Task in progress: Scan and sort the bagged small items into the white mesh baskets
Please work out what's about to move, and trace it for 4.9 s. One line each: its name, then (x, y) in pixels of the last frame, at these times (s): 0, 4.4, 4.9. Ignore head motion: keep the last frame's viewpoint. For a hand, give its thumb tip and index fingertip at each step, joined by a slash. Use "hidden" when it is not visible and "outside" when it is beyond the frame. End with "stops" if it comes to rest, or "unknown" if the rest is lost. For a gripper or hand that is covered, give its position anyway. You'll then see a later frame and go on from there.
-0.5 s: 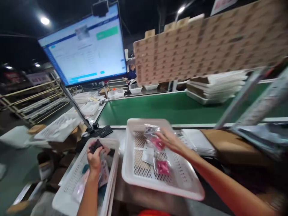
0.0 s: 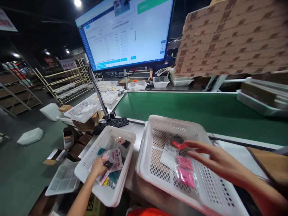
pink and white printed packets: (110, 163) (181, 169) (181, 169)
bag of teal items: (114, 176) (152, 137) (159, 137)
bag of yellow and pale green items: hidden (161, 151) (167, 156)
left hand: (107, 168)/(107, 165) (163, 145)/(161, 142) (170, 140)/(172, 145)

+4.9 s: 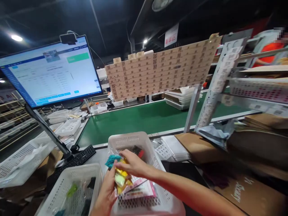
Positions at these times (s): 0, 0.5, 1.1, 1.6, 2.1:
bag of teal items: (112, 160) hidden hidden (120, 154) (120, 154)
bag of yellow and pale green items: (122, 178) (119, 169) hidden hidden (125, 161)
bag of yellow items: hidden hidden (119, 167) (128, 150) (131, 147)
left hand: (119, 159)/(124, 162) (119, 164)/(118, 161) (114, 166)/(110, 158) (86, 172)/(89, 174) (91, 208)/(89, 198)
right hand: (118, 164)/(118, 155) (123, 161)/(122, 152) (122, 164)/(122, 152) (127, 155)/(130, 156) (130, 151)/(129, 150)

